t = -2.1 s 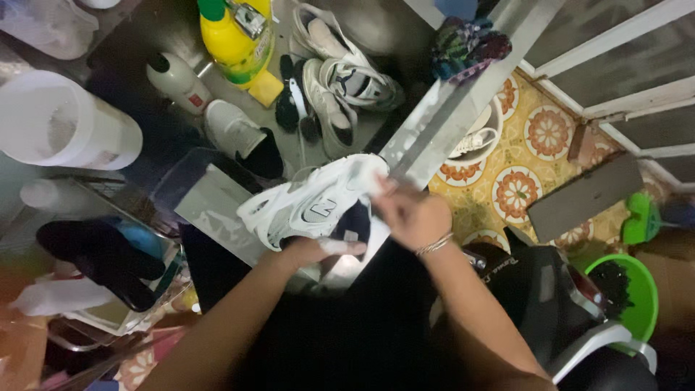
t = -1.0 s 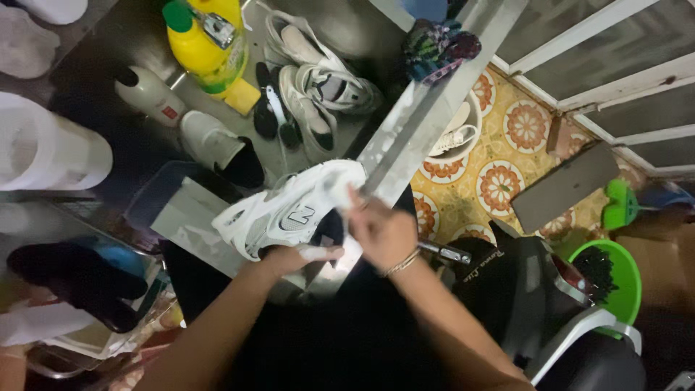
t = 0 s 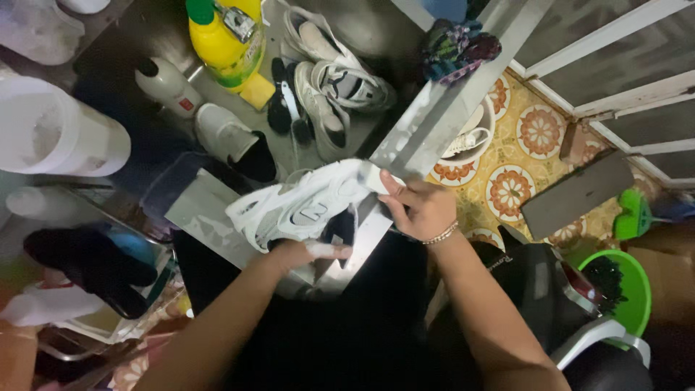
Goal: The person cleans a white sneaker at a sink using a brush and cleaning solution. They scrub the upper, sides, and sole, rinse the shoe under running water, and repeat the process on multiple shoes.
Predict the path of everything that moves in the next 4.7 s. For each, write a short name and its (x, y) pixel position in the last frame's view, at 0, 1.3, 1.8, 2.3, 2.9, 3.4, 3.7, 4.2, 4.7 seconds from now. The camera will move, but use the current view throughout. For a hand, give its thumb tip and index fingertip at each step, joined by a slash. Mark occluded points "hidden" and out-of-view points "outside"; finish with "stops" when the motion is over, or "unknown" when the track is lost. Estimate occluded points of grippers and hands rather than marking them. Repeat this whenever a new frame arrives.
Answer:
white New Balance sneaker with navy tongue: (303, 206) (316, 203) (324, 209) (318, 216) (313, 211) (201, 185) (213, 208) (207, 243) (217, 235)
white scrub brush with blue bristles: (376, 180) (337, 206) (352, 188) (356, 190) (348, 176) (312, 137) (291, 112) (253, 71) (233, 64)
left hand: (347, 250)/(337, 207) (329, 219)/(334, 206) (339, 210)/(342, 203) (330, 233)/(335, 192) (324, 237)/(330, 188) (241, 212)/(256, 177) (248, 230)/(249, 226) (284, 217)/(280, 200) (298, 219)/(282, 194)
right hand: (369, 197)/(369, 177) (351, 214)/(352, 198) (353, 212)/(356, 201) (353, 218)/(355, 199) (354, 197)/(353, 174) (313, 176)/(314, 169) (315, 183)/(311, 174) (276, 90)/(275, 75) (43, 106)/(42, 93)

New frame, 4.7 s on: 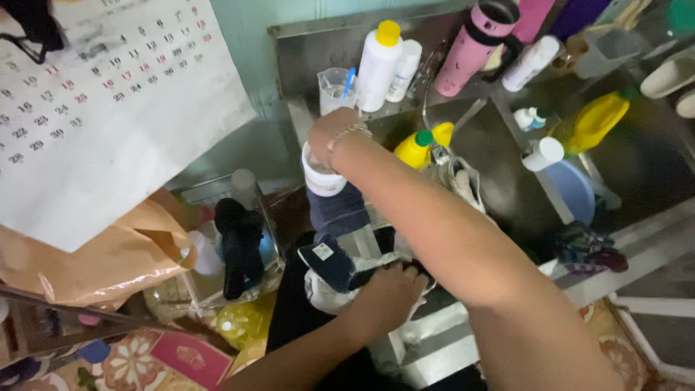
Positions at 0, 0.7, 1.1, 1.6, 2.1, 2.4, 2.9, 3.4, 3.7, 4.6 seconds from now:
white New Balance sneaker with navy tongue: (353, 280) (373, 265) (414, 300) (420, 293) (430, 298) (424, 291) (421, 285) (423, 289) (421, 291) (414, 302)
white scrub brush with blue bristles: (439, 182) (440, 169) (488, 298) (482, 309) (488, 304) (460, 312) (441, 317) (447, 328) (435, 332) (424, 323)
left hand: (422, 305)/(418, 279) (426, 305)/(422, 268) (465, 327)/(459, 298) (474, 338)/(473, 307) (425, 311)/(435, 281) (428, 327)/(438, 303) (431, 334)/(442, 315) (434, 328)/(438, 309) (418, 335)/(429, 317) (400, 354)/(408, 320)
right hand: (328, 152)/(327, 144) (453, 189)/(448, 179) (488, 319)/(493, 291) (491, 327)/(492, 315) (487, 327)/(490, 311) (462, 332)/(464, 318) (461, 329)/(462, 314) (458, 341)/(459, 322) (454, 343)/(453, 330) (426, 343)/(425, 320)

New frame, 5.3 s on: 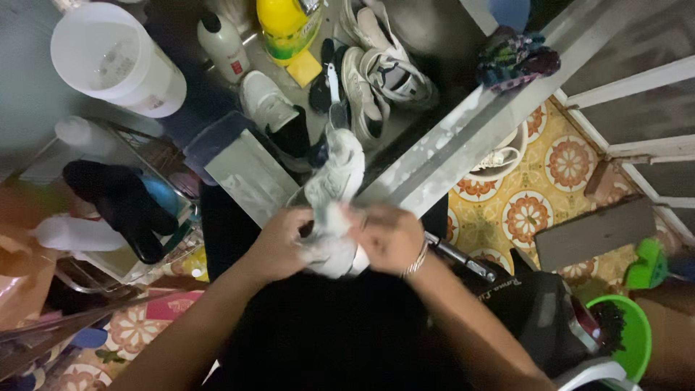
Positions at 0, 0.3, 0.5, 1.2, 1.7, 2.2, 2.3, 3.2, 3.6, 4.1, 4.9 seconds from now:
white New Balance sneaker with navy tongue: (335, 198) (341, 204) (340, 205) (340, 206) (343, 204) (370, 170) (359, 172) (352, 173) (351, 170) (339, 133) (376, 156)
white scrub brush with blue bristles: (337, 219) (371, 174) (346, 196) (353, 180) (378, 171) (420, 165) (416, 159) (93, 59) (203, 64) (337, 70) (388, 190)
left hand: (332, 255)/(333, 221) (341, 249)/(348, 195) (339, 250)/(345, 189) (341, 235)/(345, 199) (347, 238)/(353, 203) (359, 225)/(371, 203) (327, 184)/(322, 159) (329, 135)/(352, 138) (327, 136)/(343, 142) (312, 132)/(340, 124) (364, 148)/(366, 153)
right hand: (352, 234)/(344, 218) (367, 203)/(369, 189) (361, 208)/(359, 204) (362, 203)/(362, 192) (376, 192)/(380, 183) (393, 192)/(391, 194) (392, 192)/(385, 189) (118, 47)/(134, 44) (113, 54)/(116, 43) (388, 95)/(379, 62) (405, 208)/(391, 193)

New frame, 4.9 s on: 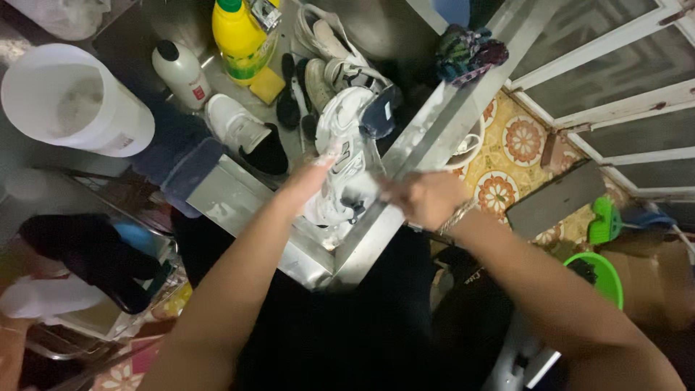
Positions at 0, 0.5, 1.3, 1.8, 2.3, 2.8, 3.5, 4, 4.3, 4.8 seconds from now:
white New Balance sneaker with navy tongue: (347, 157) (351, 166) (329, 149) (326, 145) (319, 146) (312, 134) (307, 119) (330, 145) (341, 155) (335, 157)
white scrub brush with blue bristles: (365, 187) (352, 206) (389, 141) (362, 133) (375, 137) (388, 109) (466, 96) (385, 160) (371, 162) (351, 189)
gray-white insole: hidden hidden hidden hidden hidden (360, 140) (478, 89) (472, 101) stops
left hand: (335, 151)/(337, 157) (340, 152)/(338, 160) (308, 147)/(316, 141) (309, 152)/(313, 142) (309, 154)/(317, 143) (300, 133)/(301, 129) (263, 128)/(295, 114) (314, 134)/(322, 131) (328, 146)/(328, 148) (324, 146)/(333, 155)
right hand: (384, 201)/(368, 190) (375, 207)/(357, 193) (392, 168)/(389, 179) (331, 177)/(342, 146) (321, 171)/(345, 136) (375, 145)/(383, 140) (453, 124)/(467, 118) (396, 184)/(394, 155) (381, 188)/(370, 171) (369, 196)/(362, 198)

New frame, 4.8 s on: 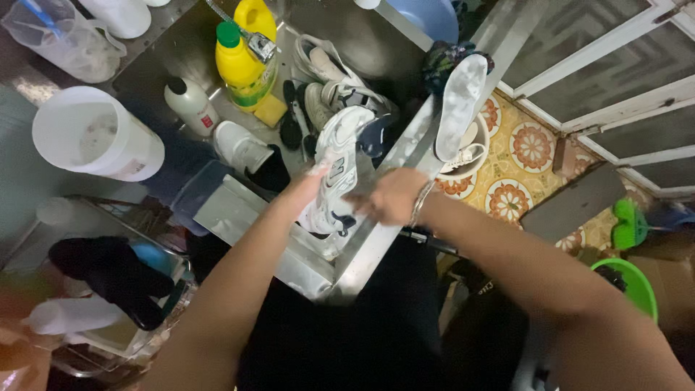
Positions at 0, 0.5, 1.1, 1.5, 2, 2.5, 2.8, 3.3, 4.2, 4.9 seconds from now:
white scrub brush with blue bristles: (353, 200) (351, 200) (355, 199) (355, 198) (346, 205) (354, 194) (353, 200) (361, 181) (374, 192) (380, 197)
right hand: (370, 205)/(365, 208) (364, 206)/(364, 203) (372, 206)/(371, 203) (366, 207)/(358, 196) (368, 208)/(381, 207) (374, 198)/(366, 196) (375, 201)/(370, 198) (371, 196)/(364, 200) (386, 210)/(380, 204) (389, 215)/(382, 209)

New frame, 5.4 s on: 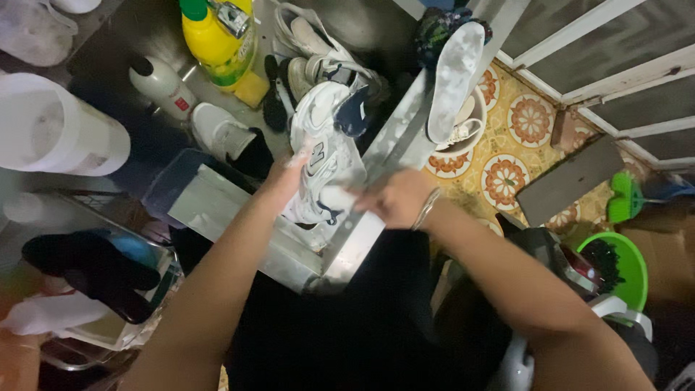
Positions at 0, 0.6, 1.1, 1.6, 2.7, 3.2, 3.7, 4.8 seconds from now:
white New Balance sneaker with navy tongue: (326, 154) (327, 157) (327, 159) (328, 160) (330, 163) (323, 159) (325, 160) (287, 137)
white scrub brush with blue bristles: (339, 199) (354, 177) (340, 201) (353, 177) (353, 178) (342, 181) (334, 200) (399, 175)
left hand: (309, 148)/(315, 151) (310, 147)/(315, 149) (310, 147)/(317, 145) (308, 148)/(316, 144) (312, 152)/(320, 149) (310, 148)/(321, 147) (308, 148)/(314, 145) (240, 144)/(298, 127)
right hand: (370, 201)/(362, 186) (368, 198)/(360, 186) (364, 207)/(356, 196) (360, 199)/(354, 192) (363, 200)/(359, 195) (351, 198)/(349, 182) (346, 204)/(344, 200) (375, 194)/(377, 195)

